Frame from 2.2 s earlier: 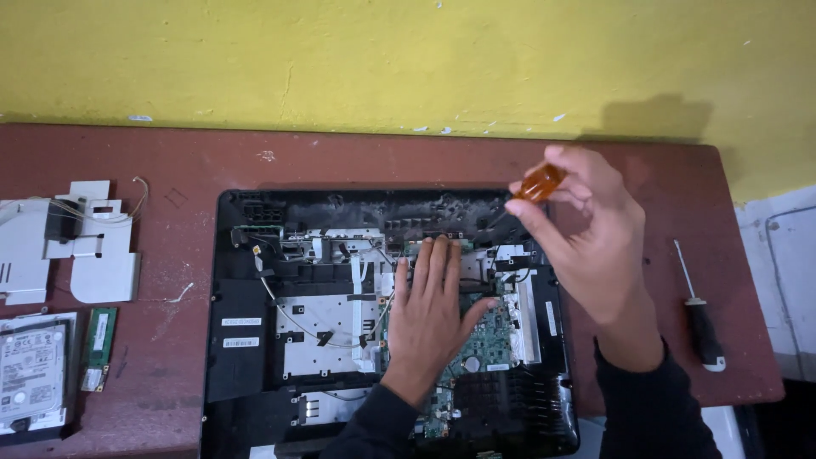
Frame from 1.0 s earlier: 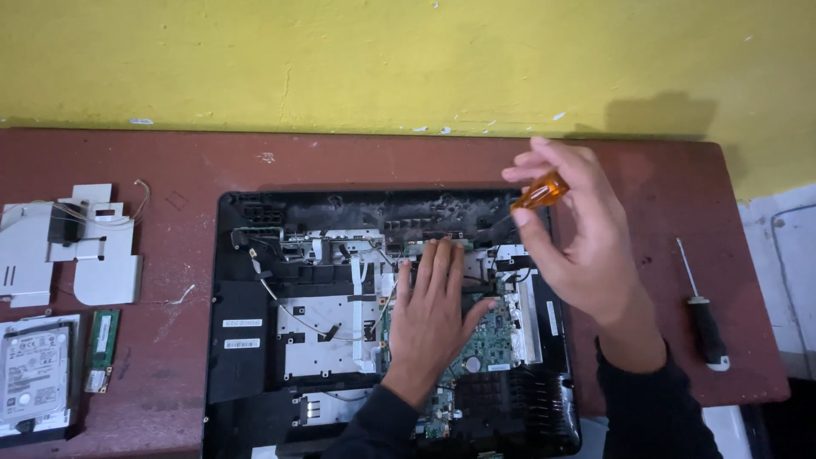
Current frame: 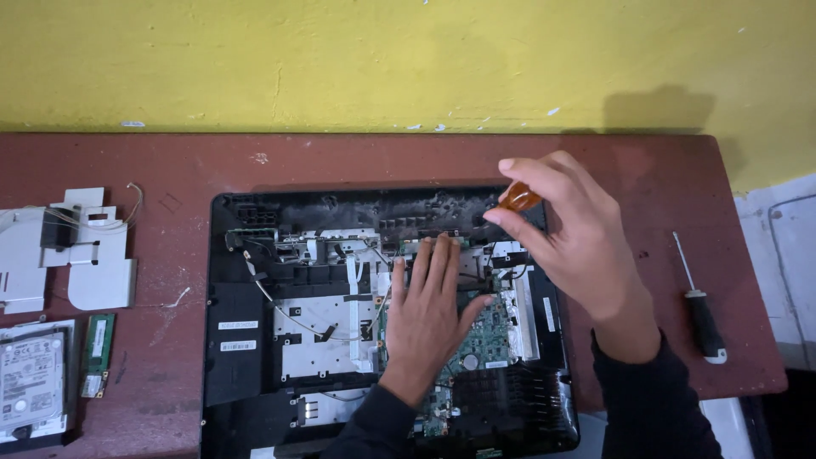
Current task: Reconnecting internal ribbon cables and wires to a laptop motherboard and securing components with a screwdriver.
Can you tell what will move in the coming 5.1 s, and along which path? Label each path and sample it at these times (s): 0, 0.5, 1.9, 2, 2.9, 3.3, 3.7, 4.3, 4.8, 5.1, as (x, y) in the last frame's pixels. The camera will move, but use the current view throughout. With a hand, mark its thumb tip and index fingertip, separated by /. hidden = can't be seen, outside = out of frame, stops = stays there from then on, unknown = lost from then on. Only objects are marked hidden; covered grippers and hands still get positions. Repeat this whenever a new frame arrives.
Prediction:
orange-handled screwdriver: (511, 201) (515, 199) (528, 201) (533, 200) (529, 199) (526, 196) (523, 188) (534, 190) (523, 202) (508, 195)
right hand: (488, 214)/(502, 166) (491, 212)/(512, 162) (528, 210)/(531, 155) (526, 208)/(540, 163) (500, 213)/(527, 163) (516, 206)/(522, 174) (498, 198)/(531, 154) (510, 201)/(555, 154) (516, 215)/(522, 172) (493, 206)/(502, 168)

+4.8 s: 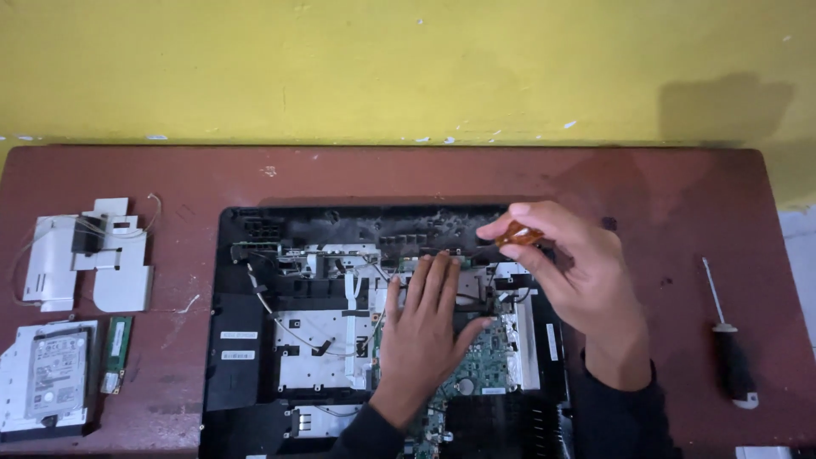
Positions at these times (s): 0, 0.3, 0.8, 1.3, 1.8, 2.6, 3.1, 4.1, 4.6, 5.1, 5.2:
orange-handled screwdriver: (514, 237) (496, 228) (493, 256) (513, 239) (517, 240) (716, 373) (645, 378) (595, 339) (592, 331) stops
left hand: (492, 324)/(454, 260) (492, 322)/(454, 260) (493, 329)/(455, 270) (490, 330)/(454, 272) (486, 329)/(449, 275) (484, 331)/(446, 274) (471, 328)/(444, 285) (241, 415)/(236, 382) (304, 391)/(278, 352) stops
right hand: (508, 249)/(512, 207) (483, 240)/(490, 202) (475, 269)/(482, 221) (490, 247)/(537, 199) (500, 249)/(547, 200) (750, 417)/outside (650, 405)/(688, 430) (593, 362)/(611, 362) (589, 359)/(611, 362) (597, 358)/(620, 350) (596, 358)/(618, 350)

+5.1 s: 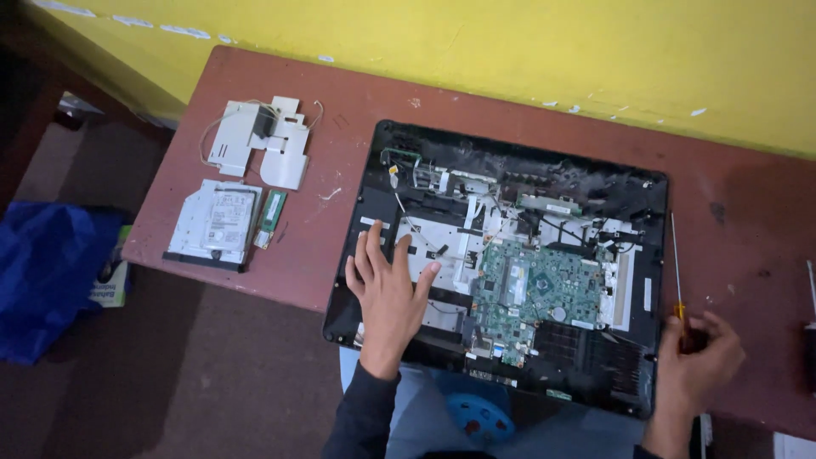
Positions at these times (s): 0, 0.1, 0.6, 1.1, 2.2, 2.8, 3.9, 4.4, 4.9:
thin black connector cable: (621, 250) (621, 250) (621, 250) (621, 250) (621, 250) (621, 250) (615, 249) (616, 245) (596, 222)
right hand: (678, 321)/(706, 315) (676, 322)/(702, 317) (674, 315)/(692, 317) (679, 318)/(705, 315) (670, 319)/(711, 312) (667, 320)/(698, 312) (619, 256)/(621, 236) (619, 255)/(622, 239) (589, 225)/(600, 215)

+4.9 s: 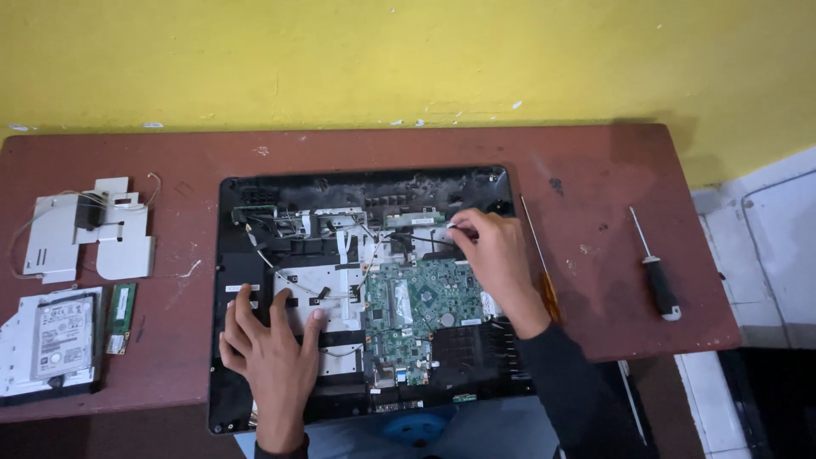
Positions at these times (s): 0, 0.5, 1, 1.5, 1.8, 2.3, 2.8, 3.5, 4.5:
left hand: (318, 314)/(289, 298) (364, 303)/(326, 271) (425, 241)/(430, 219) (426, 244)/(432, 226) stops

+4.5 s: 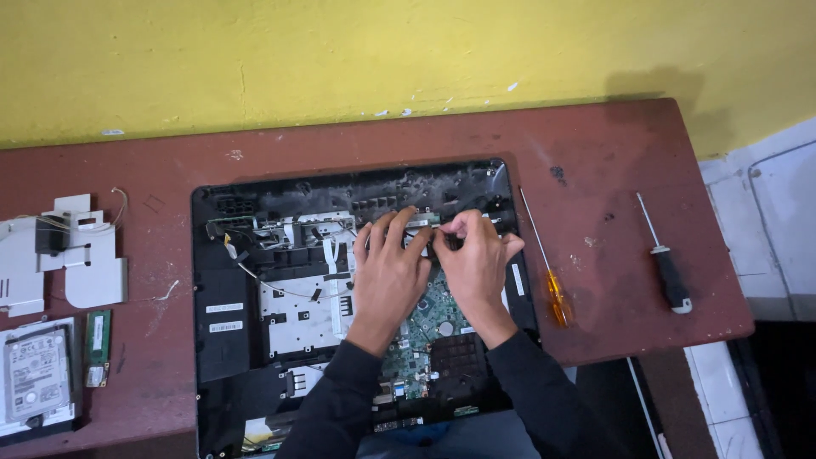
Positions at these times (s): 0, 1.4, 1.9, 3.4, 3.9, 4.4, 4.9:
left hand: (418, 250)/(428, 234) (417, 250)/(429, 233) (415, 255)/(424, 232) (413, 248)/(408, 224) (408, 249)/(406, 222) (416, 259)/(419, 245) (220, 379)/(181, 362)
right hand: (440, 234)/(454, 232) (440, 232)/(453, 231) (436, 233)/(448, 230) (520, 361)/(523, 343) (526, 348)/(525, 337) stops

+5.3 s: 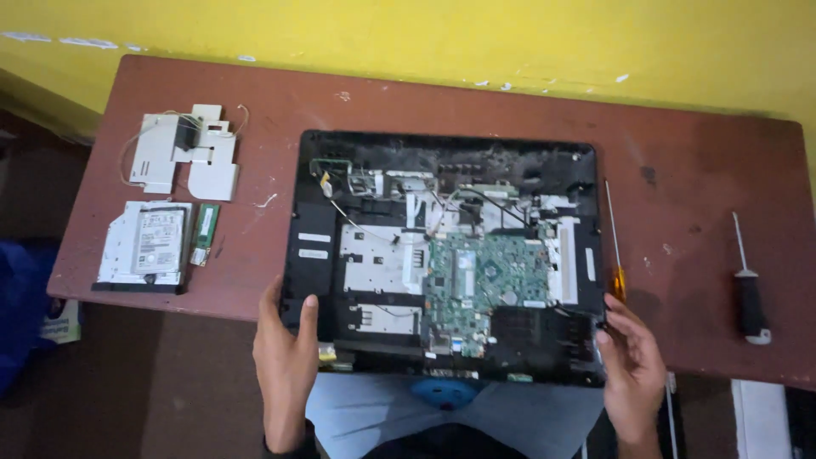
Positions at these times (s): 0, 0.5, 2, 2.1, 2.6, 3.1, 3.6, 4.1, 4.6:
left hand: (308, 295)/(277, 279) (273, 245)/(268, 232) (299, 238)/(283, 215) stops
right hand: (602, 336)/(608, 319) (602, 333)/(605, 317) (565, 318)/(595, 291) (565, 318)/(595, 292) (562, 318)/(593, 291) (563, 317)/(592, 292) (559, 316)/(586, 291) (457, 335)/(473, 288) (421, 352)/(428, 300)

